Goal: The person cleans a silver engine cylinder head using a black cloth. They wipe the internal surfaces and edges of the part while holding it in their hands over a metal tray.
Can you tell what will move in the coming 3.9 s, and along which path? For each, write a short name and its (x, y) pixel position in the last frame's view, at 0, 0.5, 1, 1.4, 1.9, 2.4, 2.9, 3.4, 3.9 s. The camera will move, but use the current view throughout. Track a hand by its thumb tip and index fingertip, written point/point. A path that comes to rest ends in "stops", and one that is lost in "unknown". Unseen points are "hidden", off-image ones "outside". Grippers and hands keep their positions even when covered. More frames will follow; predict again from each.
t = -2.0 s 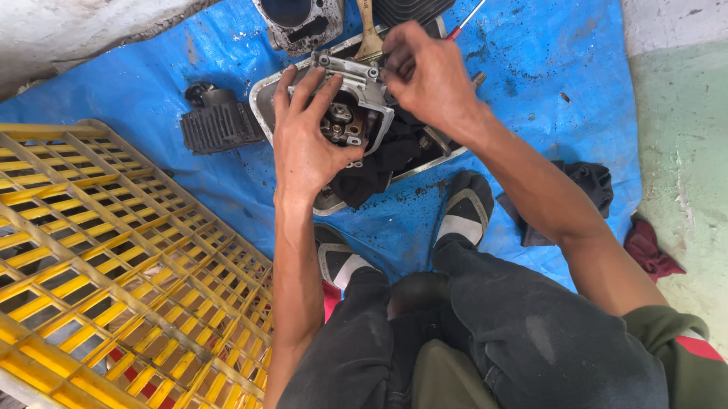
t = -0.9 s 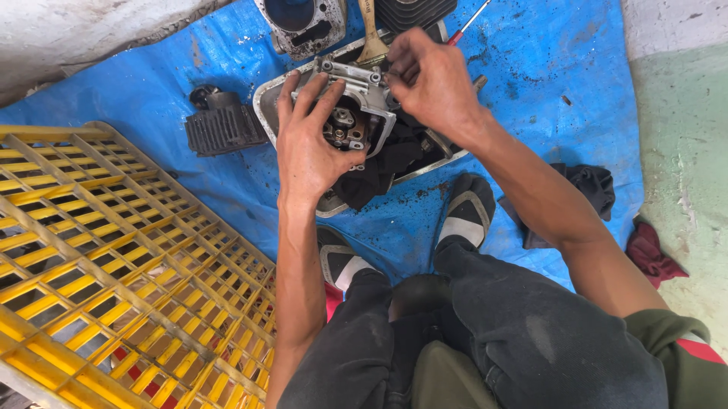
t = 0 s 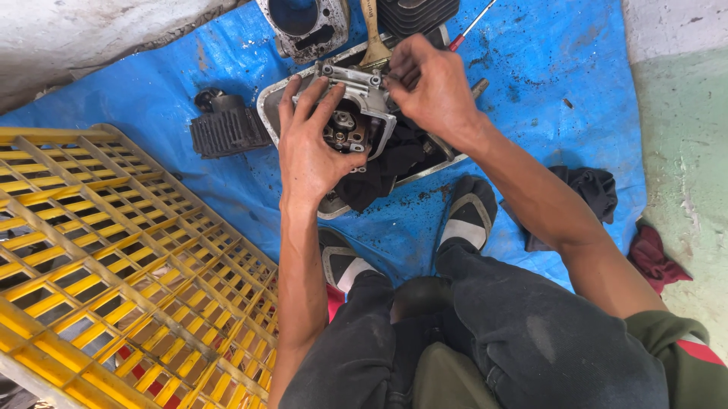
right hand: (386, 81)/(398, 64) (389, 82)/(397, 63) (391, 82)/(397, 62) (390, 84)/(396, 67) (393, 95)/(385, 76) (392, 101)/(385, 85) (393, 101)/(386, 84) (391, 99)/(389, 86) (394, 92)/(397, 81)

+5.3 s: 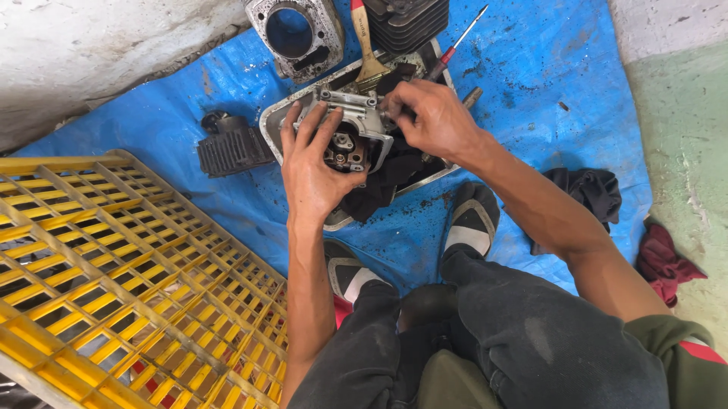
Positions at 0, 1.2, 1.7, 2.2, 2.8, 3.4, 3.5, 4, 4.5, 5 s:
small dark cleaning scrap: (389, 110) (399, 101) (373, 105) (376, 100) (373, 100) (375, 99) (377, 94) hidden hidden hidden
left hand: (358, 175)/(341, 113) (359, 173)/(335, 114) (344, 171)/(319, 114) (344, 171)/(317, 114) (345, 172)/(320, 113) (352, 168)/(326, 111) (352, 169)/(327, 109) stops
right hand: (398, 114)/(392, 106) (408, 105)/(410, 101) (375, 108)/(374, 99) (383, 101)/(380, 90) (378, 105)/(378, 96) (377, 102)/(377, 93) (378, 94)/(379, 86) (374, 106)/(376, 96) (377, 95)/(378, 88) (376, 110)/(375, 97)

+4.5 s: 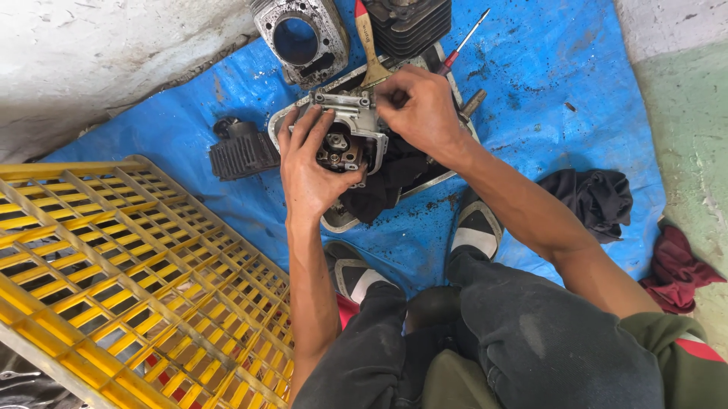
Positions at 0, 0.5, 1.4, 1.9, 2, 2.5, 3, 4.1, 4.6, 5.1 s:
right hand: (379, 98)/(380, 91) (378, 112)/(377, 100) (399, 103)/(396, 77) (389, 108)/(381, 80) (387, 108)/(381, 76) (387, 106)/(383, 84) (385, 107)/(386, 94) (391, 96)/(395, 87) (386, 113)/(381, 98) (389, 100)/(388, 89)

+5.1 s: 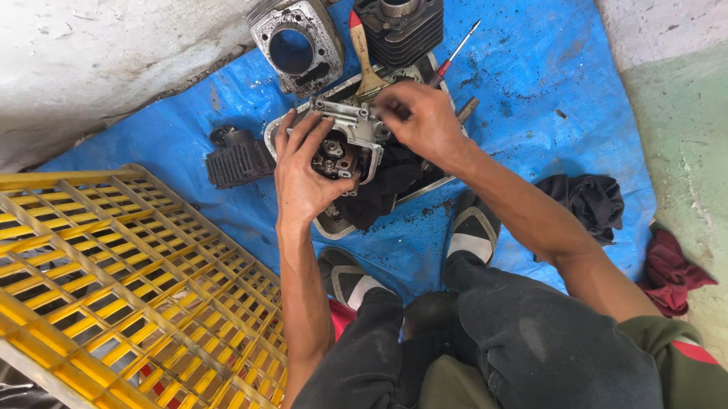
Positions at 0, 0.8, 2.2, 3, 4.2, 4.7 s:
small dark cleaning scrap: (379, 111) (378, 116) hidden hidden (389, 122) (385, 117)
right hand: (381, 111)/(379, 101) (376, 121)/(373, 107) (376, 108)/(376, 98) (386, 88)/(388, 79) (385, 128)/(381, 116) (387, 120)/(385, 109)

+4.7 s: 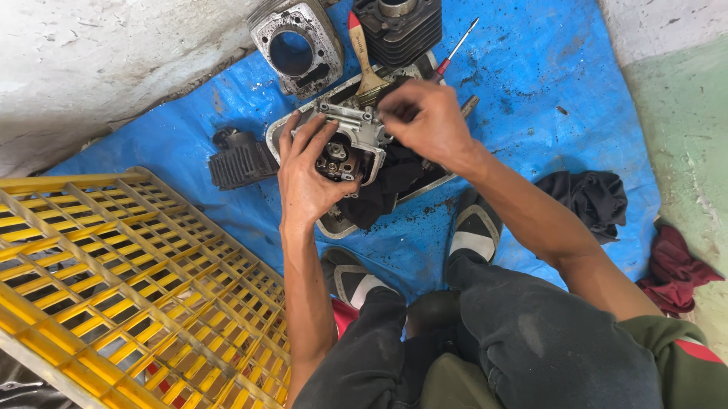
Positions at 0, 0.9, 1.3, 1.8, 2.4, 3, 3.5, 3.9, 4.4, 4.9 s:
small dark cleaning scrap: (382, 115) (373, 116) (373, 120) (354, 123) (356, 125) (344, 116) (357, 124) (352, 120) (365, 126) (377, 132)
left hand: (352, 182)/(336, 124) (352, 187)/(328, 116) (353, 196)/(324, 125) (353, 198)/(320, 123) (353, 200)/(326, 123) stops
right hand: (384, 118)/(382, 107) (378, 119)/(377, 108) (376, 124)/(373, 110) (356, 128)/(348, 117) (360, 130)/(354, 121) (344, 118)/(340, 108) (358, 125)/(356, 118) (353, 122)/(349, 113) (366, 89)/(358, 77) (372, 134)/(367, 121)

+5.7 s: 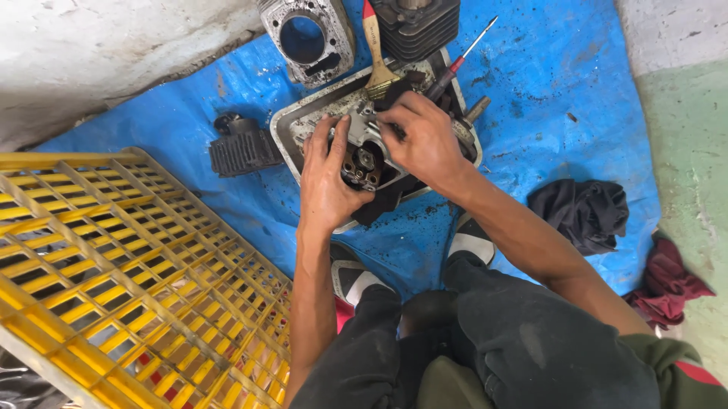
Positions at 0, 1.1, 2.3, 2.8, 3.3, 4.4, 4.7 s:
small dark cleaning scrap: (386, 125) (416, 122) hidden hidden hidden (387, 130) (387, 136)
left hand: (370, 194)/(347, 117) (367, 192)/(329, 113) (365, 189)/(324, 110) stops
right hand: (382, 125)/(381, 117) (427, 130)/(423, 114) (405, 139)/(386, 121) (393, 130)/(371, 114) (388, 127)/(370, 108) (385, 135)/(380, 121) (388, 149)/(381, 129)

